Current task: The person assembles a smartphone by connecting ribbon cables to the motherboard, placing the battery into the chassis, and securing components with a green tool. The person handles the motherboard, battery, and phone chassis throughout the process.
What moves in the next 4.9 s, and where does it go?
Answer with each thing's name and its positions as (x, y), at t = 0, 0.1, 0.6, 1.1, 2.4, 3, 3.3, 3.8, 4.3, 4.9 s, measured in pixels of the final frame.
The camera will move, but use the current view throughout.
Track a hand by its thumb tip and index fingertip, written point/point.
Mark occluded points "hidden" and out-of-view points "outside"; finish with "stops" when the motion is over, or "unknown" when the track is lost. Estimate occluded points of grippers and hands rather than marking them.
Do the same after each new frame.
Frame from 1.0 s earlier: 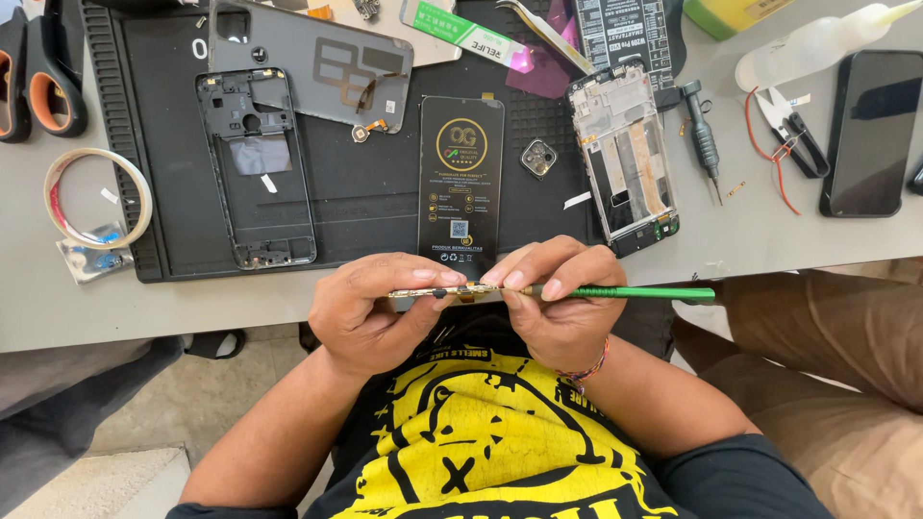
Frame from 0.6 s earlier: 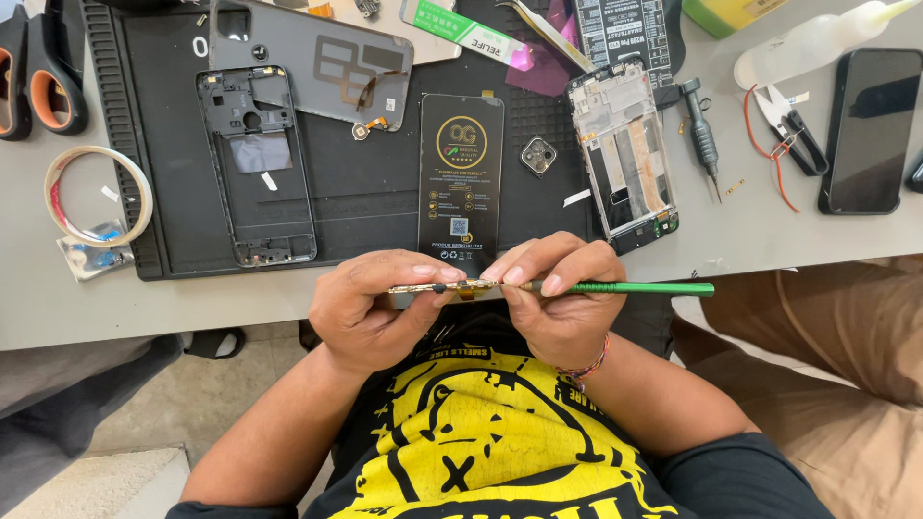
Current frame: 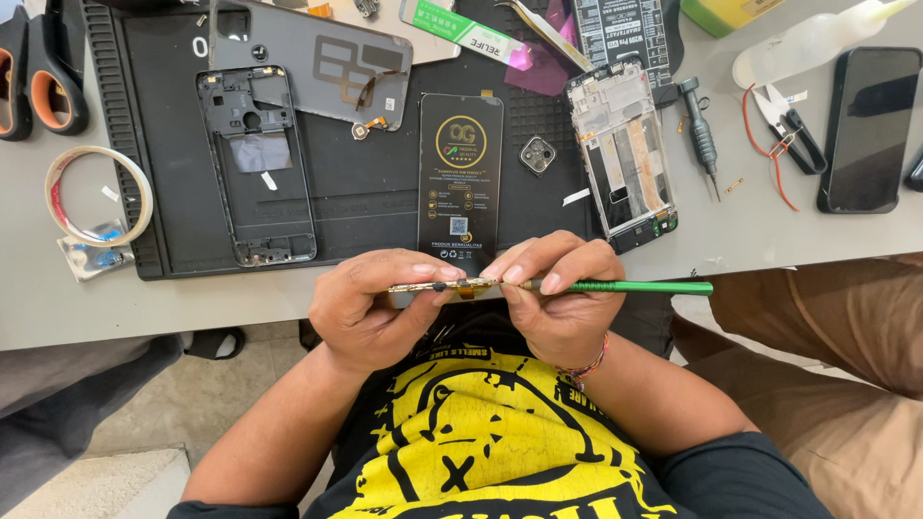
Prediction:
green-handled precision tool: (619, 287) (619, 287) (610, 302) (600, 320) (602, 313) stops
right hand: (502, 284)/(552, 291) (501, 284)/(554, 291) (498, 290)/(546, 294) (491, 290)/(535, 302) stops

